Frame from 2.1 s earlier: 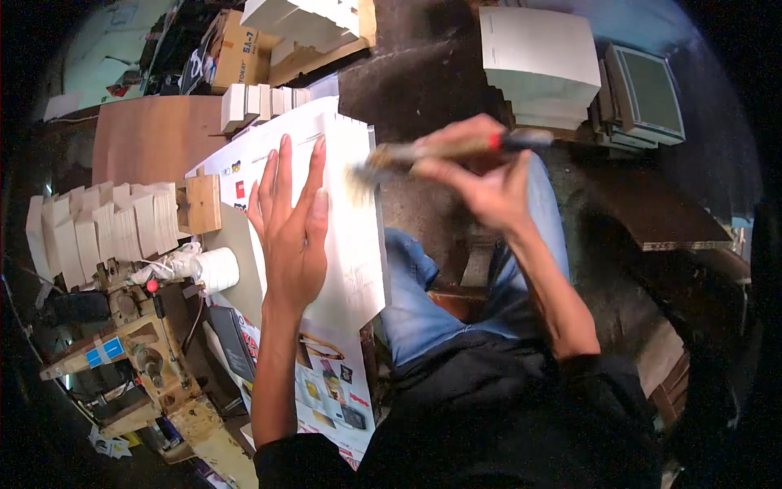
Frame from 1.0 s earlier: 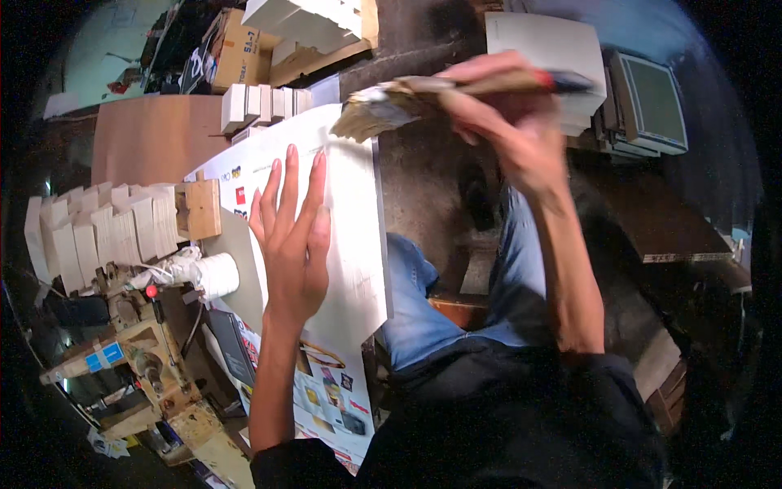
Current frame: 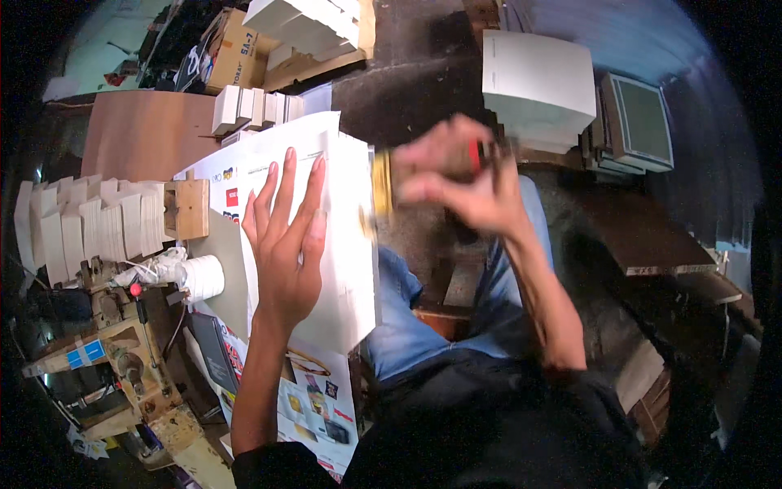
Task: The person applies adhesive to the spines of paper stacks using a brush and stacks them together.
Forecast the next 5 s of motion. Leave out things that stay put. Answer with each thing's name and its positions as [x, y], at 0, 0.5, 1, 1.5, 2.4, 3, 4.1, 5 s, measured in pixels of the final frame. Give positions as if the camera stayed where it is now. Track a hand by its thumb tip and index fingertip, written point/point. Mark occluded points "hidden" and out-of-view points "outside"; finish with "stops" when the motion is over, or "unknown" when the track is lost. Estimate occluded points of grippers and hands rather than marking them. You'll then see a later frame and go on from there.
wide glue brush: [428, 167] [412, 159] [390, 56] [486, 200] [446, 330] [462, 331] [420, 173] [201, 222]
left hand: [314, 223]/[322, 165] [314, 217]/[317, 162] [320, 217]/[322, 163] [313, 217]/[316, 167] [318, 204]/[323, 156] [315, 206]/[320, 157] [333, 204]/[312, 156] [340, 183]/[338, 136]
right hand: [412, 196]/[422, 166] [406, 172]/[411, 162] [382, 79]/[387, 47] [496, 222]/[514, 182] [429, 367]/[434, 367] [454, 350]/[469, 338] [400, 156]/[414, 154] [190, 226]/[181, 202]

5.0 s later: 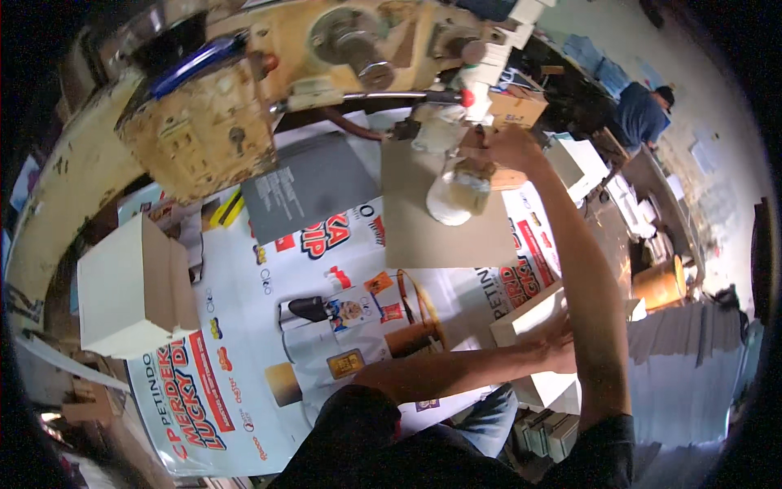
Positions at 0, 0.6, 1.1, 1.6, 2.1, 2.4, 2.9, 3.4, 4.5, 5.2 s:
gray book cover board: [310, 187] [303, 191] [418, 218] [598, 327] [566, 341] stops
left hand: [599, 355]/[607, 343] [584, 353]/[593, 324] [589, 283]/[589, 276] [570, 314]/[576, 291] [553, 308]/[537, 294] [538, 260]/[515, 283] stops
right hand: [470, 155]/[488, 143] [346, 223]/[341, 214] [532, 240]/[527, 184] [638, 262]/[644, 232] [673, 200]/[668, 180] [611, 20]/[606, 10] outside outside outside outside

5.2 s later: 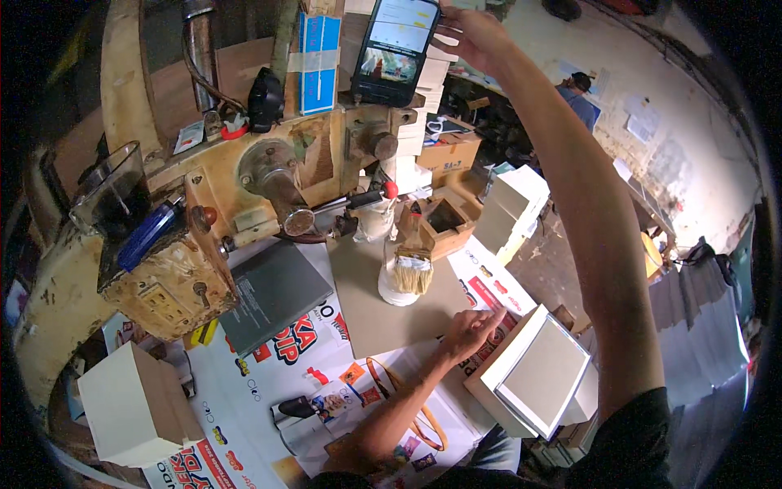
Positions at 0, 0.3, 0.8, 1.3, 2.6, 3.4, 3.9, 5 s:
left hand: [504, 312]/[488, 337] [503, 312]/[489, 335] [503, 312]/[489, 334] [504, 311]/[488, 337] [505, 312]/[489, 335] [503, 323]/[489, 330] [498, 329]/[488, 331] [522, 310]/[517, 304]
right hand: [444, 2]/[428, 10] [443, 7]/[431, 9] [452, 46]/[436, 10] [449, 45]/outside [445, 66]/[443, 45] [439, 79]/[436, 56] [427, 80]/[423, 56] [452, 455]/[476, 430]

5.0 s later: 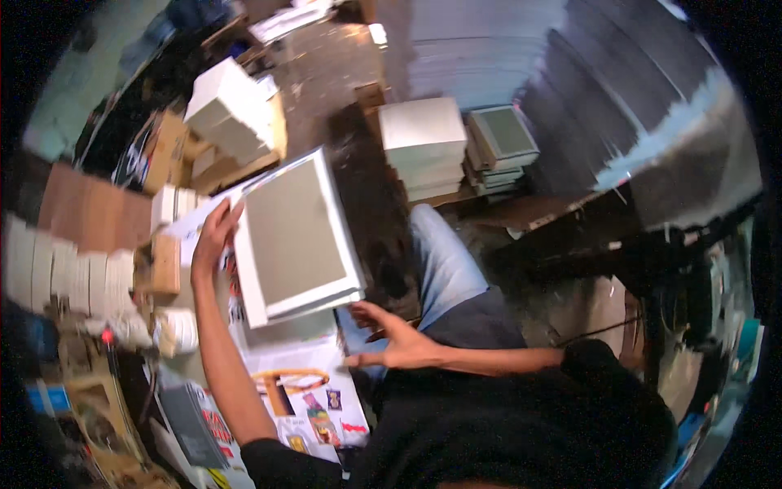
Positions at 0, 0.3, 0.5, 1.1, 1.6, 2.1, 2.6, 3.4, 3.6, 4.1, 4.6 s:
stack of white book pages: [291, 251] [304, 246] [303, 253] [311, 247] [308, 251] [311, 254] [329, 257] [463, 186] [507, 135] stops
gray book cover board: [299, 232] [318, 226] [311, 230] [321, 229] [322, 232] [319, 235] [339, 245] [480, 169] [519, 121] [519, 115] [513, 120]
left hand: [248, 202]/[252, 195] [255, 225]/[249, 215] [254, 236]/[241, 223] [277, 246]/[252, 196] [275, 256]/[256, 191] [267, 260]/[251, 222] [259, 266]/[253, 256] [439, 189]/[416, 190] [499, 131]/[477, 144] [507, 122]/[491, 128] [518, 146]/[501, 151]
right hand: [356, 357]/[359, 304] [365, 328]/[363, 290] [368, 291]/[368, 265] [350, 292]/[363, 256] [334, 310]/[369, 258] [339, 292]/[357, 263] [394, 273]/[379, 253] [506, 180]/[495, 191] [543, 130]/[537, 150] [539, 115]/[542, 128] [546, 103]/[554, 102]

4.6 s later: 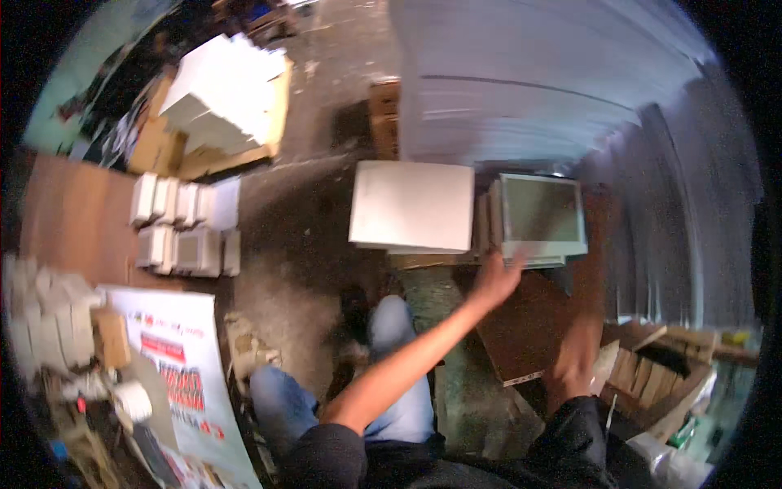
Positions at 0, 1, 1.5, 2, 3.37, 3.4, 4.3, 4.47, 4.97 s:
gray cover board with white text: hidden [149, 464] outside [197, 483] outside stops
gray cover board with red label: hidden hidden outside outside [194, 360] [196, 348] [178, 421] stops
left hand: [515, 251]/[492, 237] [177, 473]/[162, 480] outside outside outside outside outside outside outside
right hand: [575, 175]/[586, 174] [202, 442]/[189, 441] [177, 453]/[193, 450] [208, 454]/[207, 436] [248, 318]/[246, 294] [250, 310]/[249, 283] outside outside outside

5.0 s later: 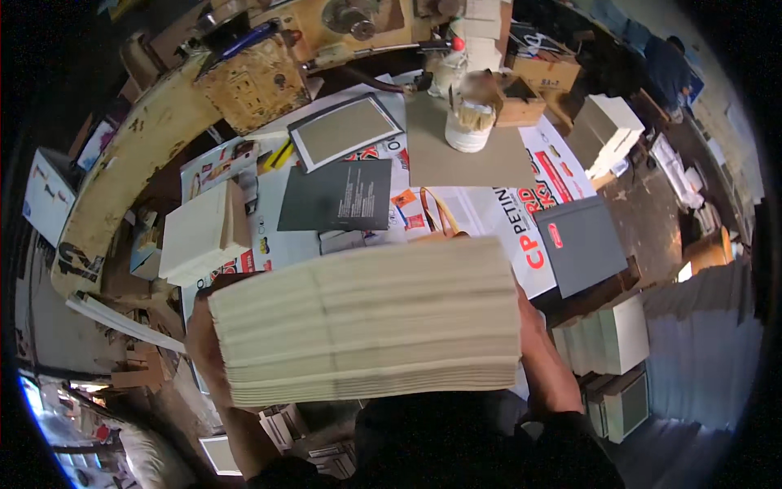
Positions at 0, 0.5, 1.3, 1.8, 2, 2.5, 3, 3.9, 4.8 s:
stack of white book pages: [367, 320] [373, 316] [360, 299] [363, 312] [421, 299] [418, 298] [420, 294] [427, 244] [455, 298]
left hand: [286, 354]/[249, 282] [333, 336]/[312, 302] [330, 342]/[296, 293] [382, 319]/[373, 250] [352, 320]/[316, 284] [390, 347]/[310, 260] [432, 323]/[428, 253] [401, 297]/[346, 234] [381, 309]/[352, 279]
right hand: [432, 337]/[436, 245] [430, 321]/[448, 246] [420, 335]/[436, 281] [445, 335]/[458, 274] [493, 327]/[519, 244] [485, 318]/[505, 240] [478, 312]/[515, 243] [427, 310]/[439, 266] [467, 307]/[466, 292]

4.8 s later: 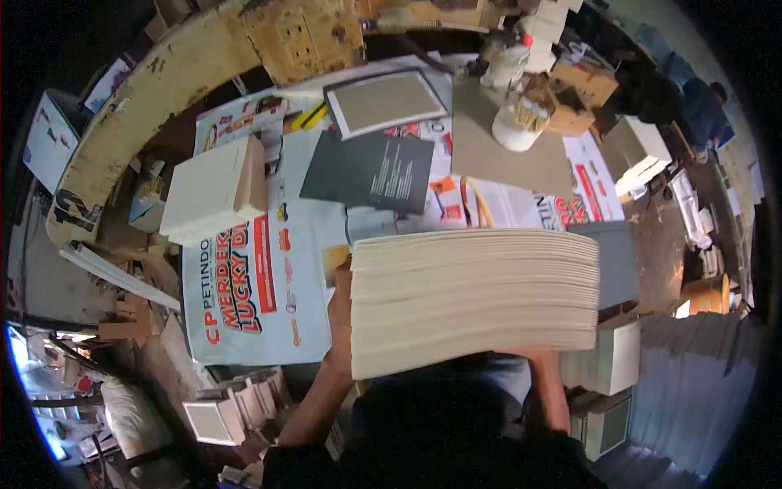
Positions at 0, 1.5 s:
stack of white book pages: [474, 297] [429, 308]
left hand: [401, 301]/[373, 263] [389, 319]/[345, 269]
right hand: [489, 311]/[486, 293] [517, 311]/[579, 236]

